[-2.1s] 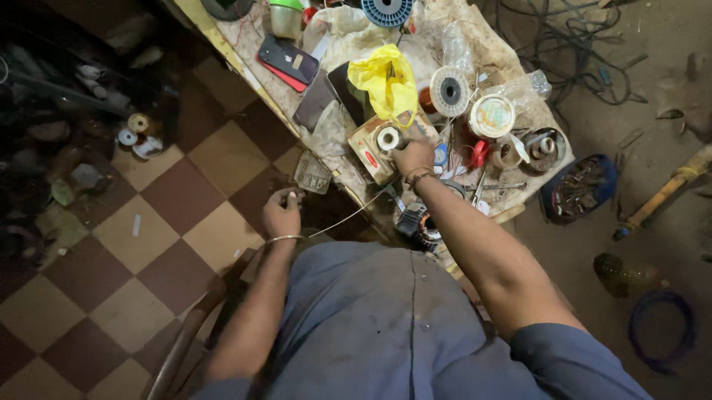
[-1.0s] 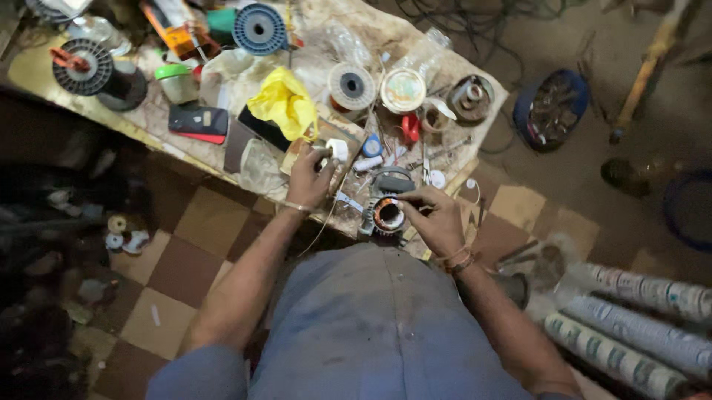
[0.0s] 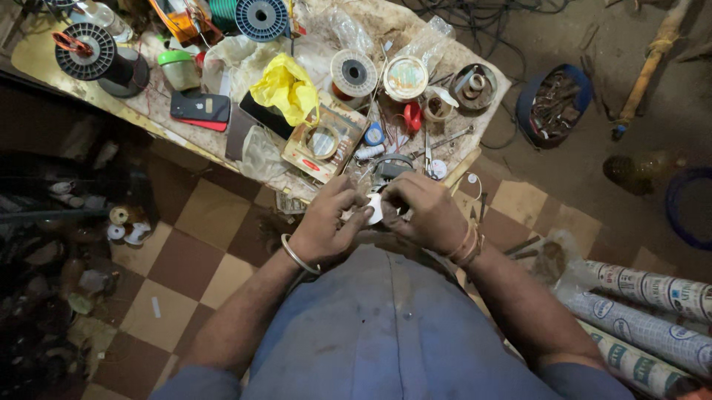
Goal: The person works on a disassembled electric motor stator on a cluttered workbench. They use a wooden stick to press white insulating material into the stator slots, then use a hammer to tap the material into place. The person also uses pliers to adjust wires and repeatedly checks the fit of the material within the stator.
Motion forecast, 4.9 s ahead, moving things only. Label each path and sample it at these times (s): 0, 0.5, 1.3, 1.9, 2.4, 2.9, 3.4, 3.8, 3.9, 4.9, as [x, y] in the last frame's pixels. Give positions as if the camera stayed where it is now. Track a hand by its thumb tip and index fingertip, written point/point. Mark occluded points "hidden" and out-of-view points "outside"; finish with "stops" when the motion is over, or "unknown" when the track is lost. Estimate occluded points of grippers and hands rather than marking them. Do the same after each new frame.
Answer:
white tape roll: [373, 209] [374, 217] [378, 224] [376, 199] [381, 202] [364, 202] [363, 217] [364, 220] [364, 222] [364, 181]
grey finned motor stator: [392, 183] [392, 183] [392, 183] [392, 183] [392, 183] [392, 183] [386, 204] [389, 207] [391, 210] [379, 207]
left hand: [369, 213]/[362, 207] [372, 225]/[365, 215] [371, 233]/[366, 220] [390, 210]/[370, 202] [388, 218]/[387, 202] [378, 208]/[367, 195] [376, 227]/[361, 220] [376, 224]/[377, 215] [377, 227]/[378, 216] [374, 196]/[359, 180]
right hand: [387, 203]/[390, 192] [391, 220]/[391, 209] [406, 217]/[393, 205] [411, 177]/[404, 171] [411, 192]/[405, 182] [400, 178]/[397, 174] [379, 191]/[379, 184] [382, 201]/[382, 192] [386, 204]/[386, 195] [398, 186]/[402, 181]

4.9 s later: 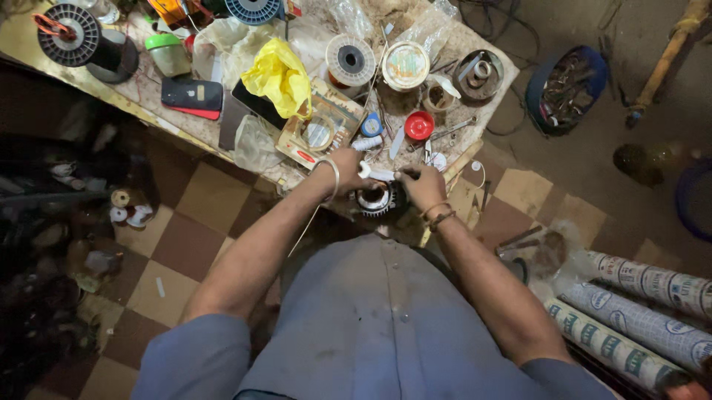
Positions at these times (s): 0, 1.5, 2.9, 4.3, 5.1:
left hand: [372, 187]/[357, 169] [364, 171]/[366, 161] [345, 175]/[369, 175] [369, 181]/[370, 173] [372, 175]/[366, 167]
right hand: [398, 176]/[402, 171] [411, 180]/[409, 172] [391, 192]/[393, 185] [395, 183]/[399, 178] [398, 188]/[405, 182]

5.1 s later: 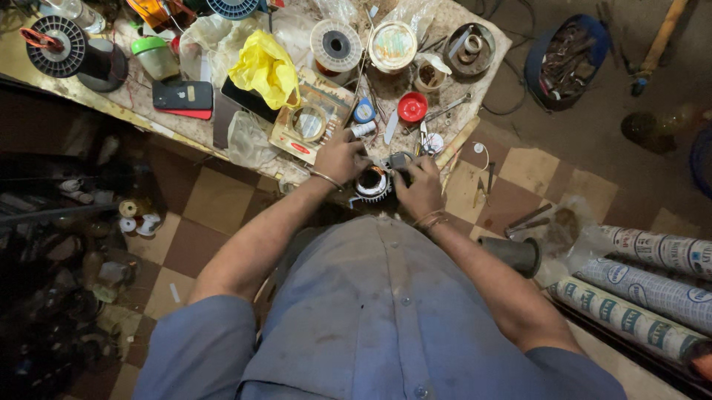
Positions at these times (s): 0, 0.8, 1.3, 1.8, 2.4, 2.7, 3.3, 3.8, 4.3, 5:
left hand: [368, 163]/[361, 156] [374, 164]/[361, 157] [371, 164]/[358, 155] [372, 163]/[359, 154] [371, 162]/[359, 152] [371, 167]/[364, 158] [362, 164]/[358, 154] [358, 166]/[355, 163] [358, 176]/[359, 164] [358, 165]/[354, 155]
right hand: [395, 174]/[402, 167] [392, 182]/[401, 180] [390, 183]/[395, 179] [386, 186]/[391, 182] [387, 172]/[389, 167] [384, 173]/[388, 170] [378, 173]/[379, 167] [373, 177]/[377, 169] [374, 177]/[370, 170] [371, 176]/[370, 167]

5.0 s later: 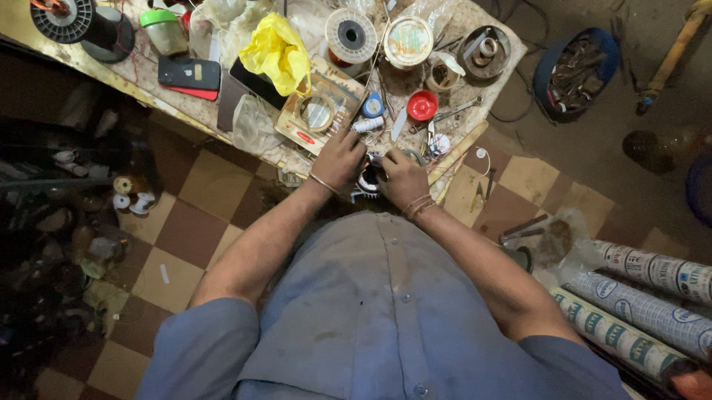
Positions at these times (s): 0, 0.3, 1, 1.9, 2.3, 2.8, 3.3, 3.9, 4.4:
left hand: [364, 160]/[360, 150] [362, 170]/[359, 159] [360, 177]/[359, 171] [363, 185]/[357, 165] [360, 182]/[349, 159] [355, 190]/[345, 174] [359, 205]/[355, 182] [360, 195]/[353, 180] [359, 191]/[352, 176]
right hand: [376, 172]/[376, 163] [376, 172]/[376, 164] [377, 172]/[375, 163] [370, 170]/[368, 162] [371, 173]/[362, 167] [373, 173]/[358, 171] [374, 174]/[357, 170] [381, 171]/[376, 159] [428, 152]/[436, 151]

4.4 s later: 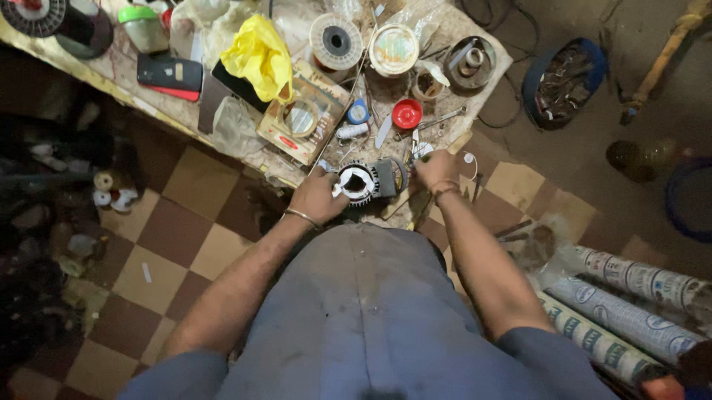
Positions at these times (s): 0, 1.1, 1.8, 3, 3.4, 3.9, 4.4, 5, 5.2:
white tape roll: [337, 190] [323, 183] [311, 185] [302, 193] stops
metal scissors: [417, 150] [415, 214] [349, 230] [327, 229] [324, 227] [325, 229] [325, 225] [326, 220] [325, 216]
left hand: [344, 196]/[338, 181] [336, 190]/[325, 176] [319, 182]/[311, 190] [308, 190]/[303, 200] stops
right hand: [415, 158]/[423, 157] [415, 228]/[411, 231] [362, 251]/[368, 263] [328, 259]/[325, 259] [326, 254]/[324, 257] [326, 254]/[324, 257] [324, 249]/[322, 253] [326, 246]/[319, 247] [326, 242]/[319, 244]

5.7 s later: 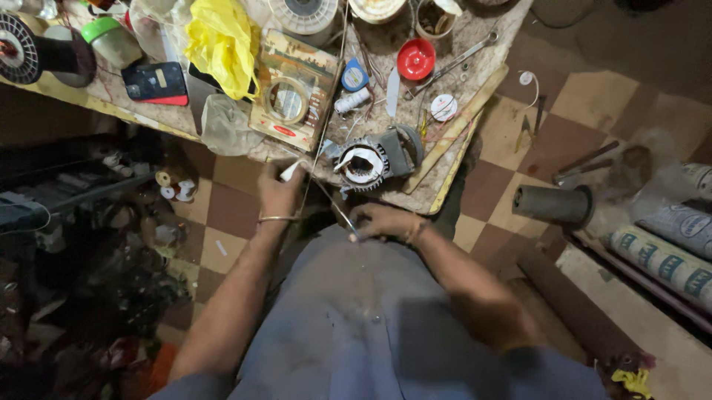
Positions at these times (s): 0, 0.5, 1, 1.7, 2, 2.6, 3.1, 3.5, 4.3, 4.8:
white tape roll: [289, 171] [287, 91] [274, 91] stops
metal scissors: [339, 210] [470, 139] [472, 50] [442, 52] [454, 59] stops
left hand: [303, 165]/[294, 161] [303, 96]/[285, 78] [359, 154]/[349, 136] [353, 150]/[358, 163] [360, 142]/[348, 149] [363, 142]/[351, 143] [370, 131]/[365, 122] [374, 126]/[374, 121] [377, 135]/[380, 130] [382, 135]/[384, 132]
right hand: [352, 238]/[352, 230] [466, 145]/[478, 134] [510, 38]/[512, 43] [429, 76]/[426, 69] [366, 139]/[360, 132] [365, 131]/[357, 120] [395, 127]/[397, 116] [385, 134]/[396, 130] [411, 135]/[416, 125] [404, 152]/[399, 138]

